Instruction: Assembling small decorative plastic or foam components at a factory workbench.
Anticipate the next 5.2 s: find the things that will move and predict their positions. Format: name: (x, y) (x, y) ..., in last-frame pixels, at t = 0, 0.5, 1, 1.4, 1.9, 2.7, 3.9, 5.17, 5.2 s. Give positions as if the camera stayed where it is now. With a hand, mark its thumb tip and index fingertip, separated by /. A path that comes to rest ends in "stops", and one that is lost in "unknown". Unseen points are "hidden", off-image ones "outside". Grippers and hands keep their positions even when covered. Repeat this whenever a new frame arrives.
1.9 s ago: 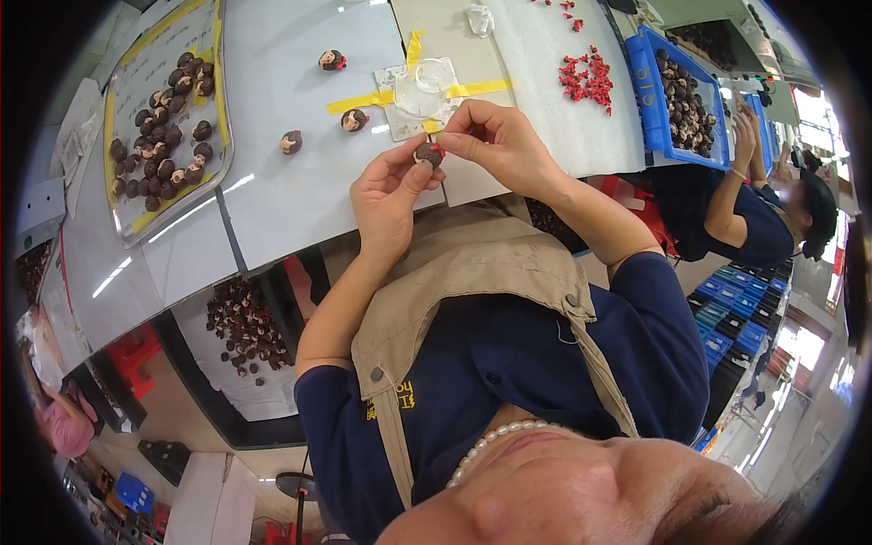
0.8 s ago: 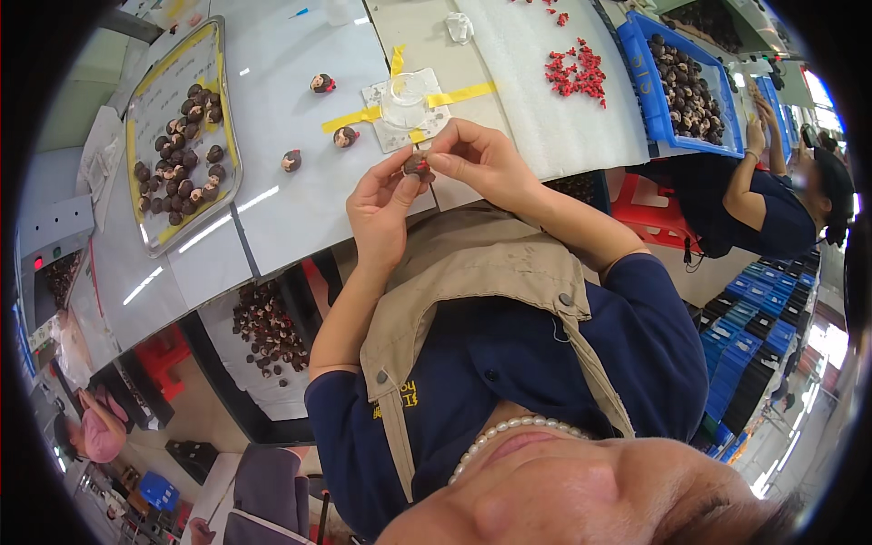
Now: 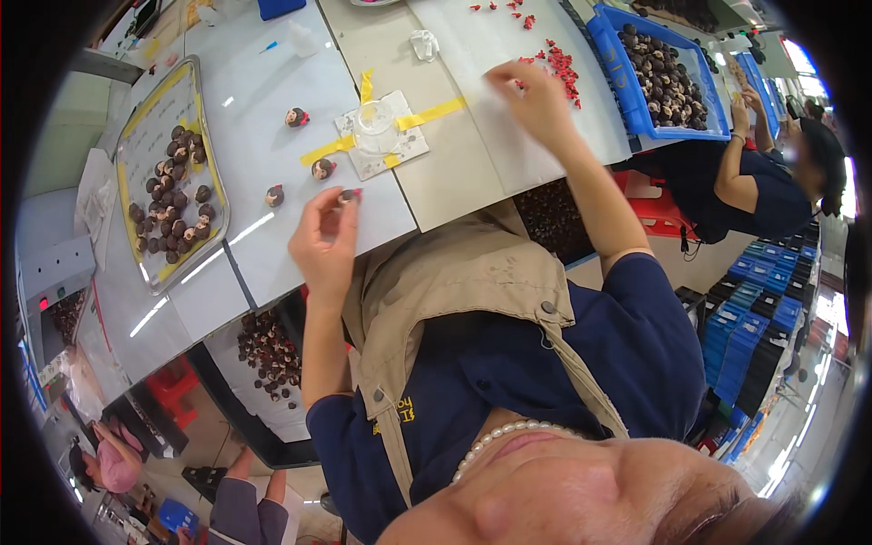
brown-haired doll head: (346, 196) (303, 215) stops
brown-haired doll head: hidden hidden (183, 157) (396, 206) (397, 201) (396, 200) (388, 184) (392, 194) (393, 194)
small red bow: (357, 193) (320, 206) stops
small red bow: hidden (516, 52) (486, 57) (419, 89) (397, 101) (383, 107) (395, 179) (403, 199) (404, 201)
left hand: (352, 204)/(342, 187) (252, 187)/(245, 181) (192, 153)/(185, 145) (394, 211)/(395, 192) (395, 205)/(395, 186) (393, 205)/(394, 185) (381, 191)/(381, 169) (395, 205)/(385, 176) (395, 207)/(384, 176)
right hand: (495, 81)/(492, 76) (519, 55)/(520, 49) (496, 49)/(480, 44) (425, 75)/(415, 75) (393, 93)/(396, 93) (389, 97)/(391, 93) (398, 173)/(400, 167) (418, 199)/(409, 180) (419, 201)/(409, 180)

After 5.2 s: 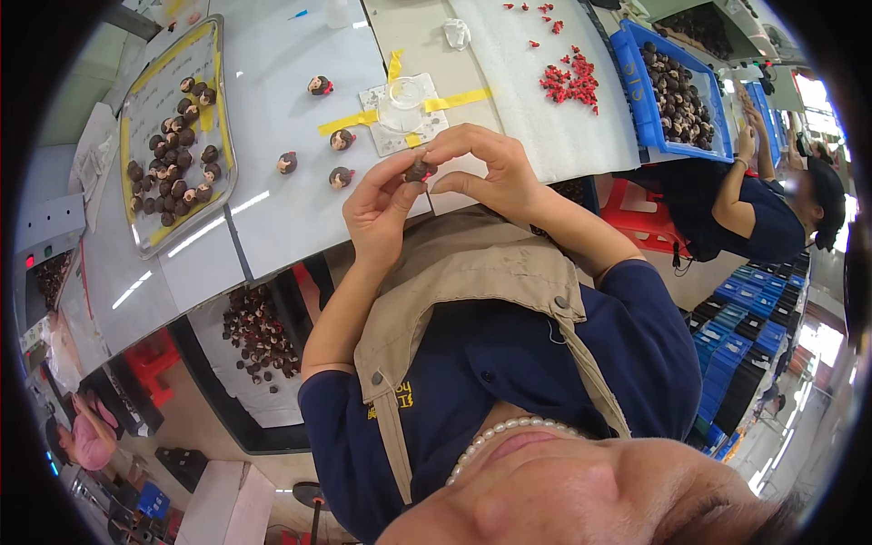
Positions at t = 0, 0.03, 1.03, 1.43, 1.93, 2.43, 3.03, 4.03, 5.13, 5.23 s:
brown-haired doll head: (416, 170) (416, 170) (364, 138) stops
brown-haired doll head: hidden hidden hidden (208, 152) (328, 159) (402, 170) (400, 166) (395, 164) (407, 164) (406, 164)
small red bow: hidden hidden (546, 71) (552, 90) (488, 83) (424, 82) (419, 82) (407, 82) (423, 144) (419, 148)
left hand: (416, 183)/(408, 152) (416, 184)/(408, 153) (364, 152)/(363, 129) (205, 146)/(196, 137) (327, 164)/(324, 138) (386, 169)/(400, 150) (381, 164)/(397, 149) (389, 168)/(393, 147) (387, 164)/(398, 139) (387, 167)/(400, 142)
right hand: (440, 178)/(435, 157) (441, 180)/(436, 158) (545, 85)/(548, 81) (547, 74)/(550, 65) (496, 67)/(482, 70) (426, 73)/(429, 74) (423, 78)/(425, 75) (420, 78)/(428, 76) (432, 132)/(430, 135) (428, 139)/(429, 140)

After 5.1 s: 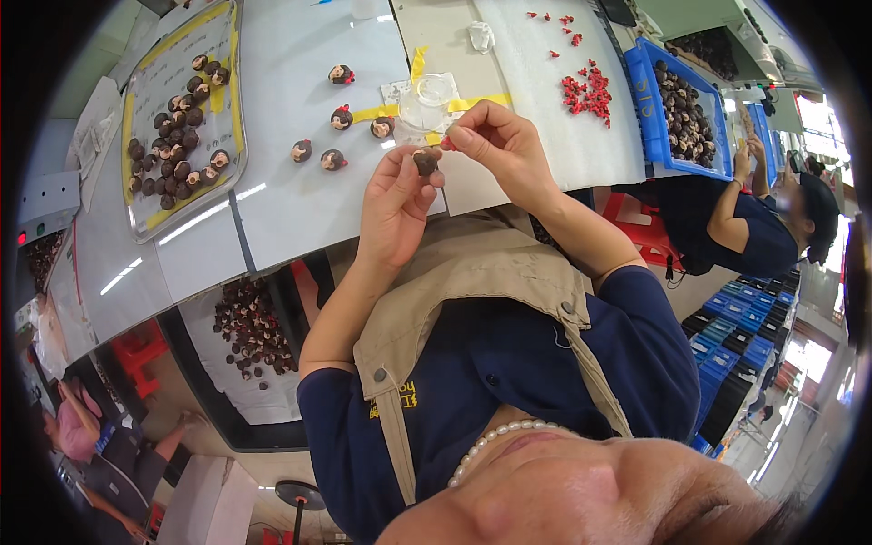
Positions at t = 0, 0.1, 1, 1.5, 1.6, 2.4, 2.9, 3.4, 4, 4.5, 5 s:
brown-haired doll head: (425, 162) (425, 162) (425, 160) (428, 159) (427, 159) (432, 161) (437, 169) (437, 170) (447, 177) (450, 183) (456, 191)
small red bow: (446, 143) (441, 147) (441, 147) (434, 147) (434, 148) (437, 156) hidden hidden (461, 177) (457, 189) (458, 200)
left hand: (406, 161)/(417, 137) (406, 163)/(419, 140) (409, 162)/(412, 141) (425, 167)/(421, 141) (428, 166)/(422, 140) (435, 172)/(429, 143) (441, 177)/(435, 150) (442, 177)/(437, 152) (443, 187)/(437, 161) (443, 194)/(440, 167) (450, 199)/(453, 172)
right hand: (457, 132)/(453, 135) (452, 138)/(451, 140) (449, 139)/(450, 140) (446, 142)/(447, 142) (444, 143)/(448, 142) (448, 152)/(453, 151) (451, 164)/(462, 163) (452, 164)/(462, 163) (467, 181)/(468, 163) (466, 193)/(464, 171) (469, 203)/(469, 184)

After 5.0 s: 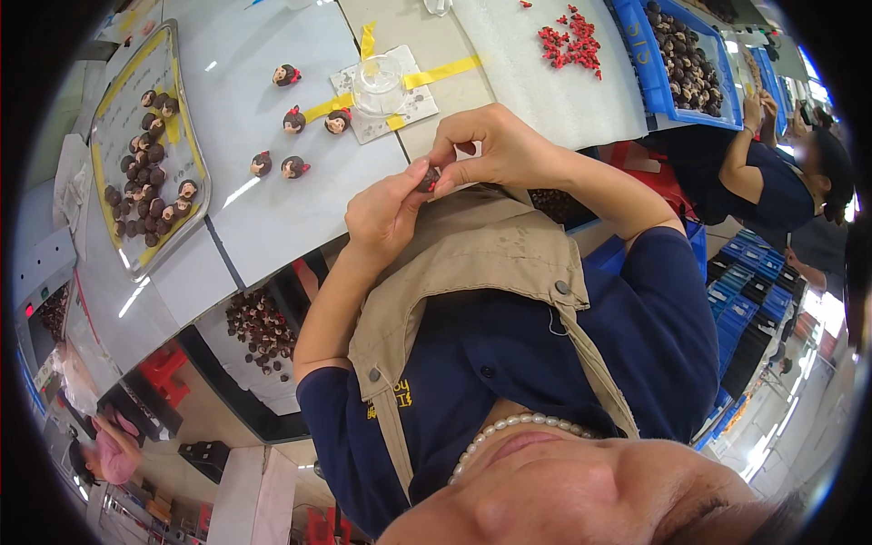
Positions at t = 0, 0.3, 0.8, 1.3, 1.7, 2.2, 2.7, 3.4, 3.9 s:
brown-haired doll head: (428, 178) (426, 178) (326, 161) (309, 138) stops
brown-haired doll head: hidden hidden hidden hidden (153, 156) (380, 146) (398, 144) stops
small red bow: (432, 187) (432, 185) (328, 154) hidden hidden hidden hidden hidden hidden
small red bow: hidden hidden hidden (548, 39) (536, 50) (490, 46) (427, 48) (395, 56) (384, 68)
left hand: (426, 185)/(421, 158) (425, 190)/(429, 163) (333, 170)/(321, 147) (182, 173)/(168, 163) (155, 156)/(142, 147) (354, 155)/(371, 125) (372, 156)/(381, 129) stops
right hand: (443, 189)/(442, 167) (440, 187)/(443, 167) (554, 58)/(558, 52) (544, 50)/(552, 49) (541, 58)/(541, 44) (537, 41)/(540, 39) (434, 40)/(429, 37) (399, 51)/(406, 44) (395, 63)/(403, 56)

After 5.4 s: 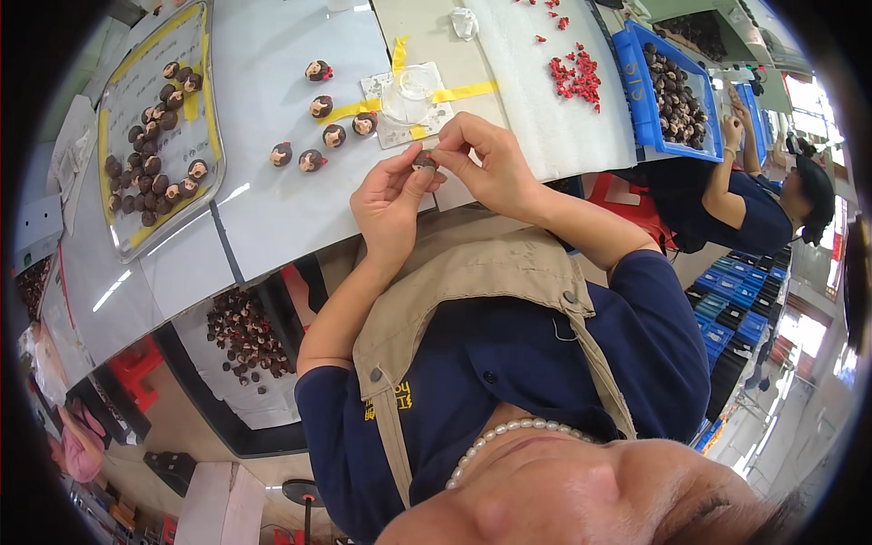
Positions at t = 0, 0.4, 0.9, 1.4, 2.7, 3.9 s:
brown-haired doll head: (424, 161) (427, 162) (376, 151) (364, 141) stops
brown-haired doll head: hidden hidden hidden (171, 114) (417, 157) (419, 155)
small red bow: hidden hidden (540, 37) (532, 44) (471, 92) (463, 84)
left hand: (427, 170)/(419, 147) (429, 168)/(424, 145) (381, 154)/(372, 134) (173, 116)/(165, 107) (401, 158)/(416, 131) (398, 154)/(411, 132)
right hand: (440, 156)/(447, 154) (439, 156)/(447, 156) (545, 39)/(547, 31) (537, 33)/(534, 28) (490, 82)/(472, 77) (475, 78)/(460, 76)

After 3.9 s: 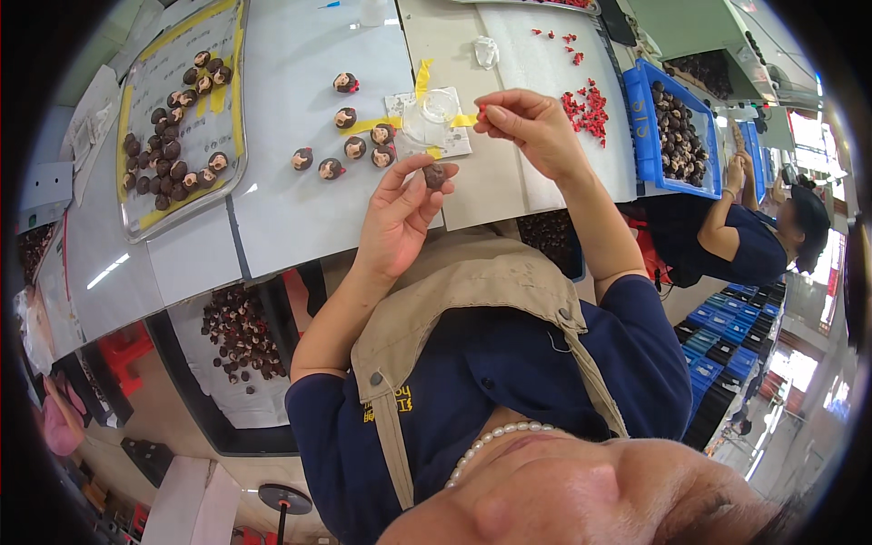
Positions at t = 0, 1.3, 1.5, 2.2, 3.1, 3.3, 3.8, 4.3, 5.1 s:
brown-haired doll head: (433, 174) (432, 180) (433, 179) hidden (432, 181) (431, 189) (413, 174) stops
small red bow: (481, 112) (444, 112) (445, 112) (465, 110) (452, 89) (464, 81) (480, 48) (459, 42) (465, 38)
crumpled white tissue: (485, 52) (485, 52) (485, 52) (485, 52) (485, 52) (485, 52) (485, 52) (447, 47) (460, 32)
right hand: (493, 107)/(479, 103) (469, 107)/(469, 100) (464, 111)/(464, 103) (479, 104)/(477, 104) (468, 88)/(471, 86) (477, 82)/(479, 81) (489, 50)/(486, 42) (469, 44)/(468, 43) (475, 38)/(470, 41)

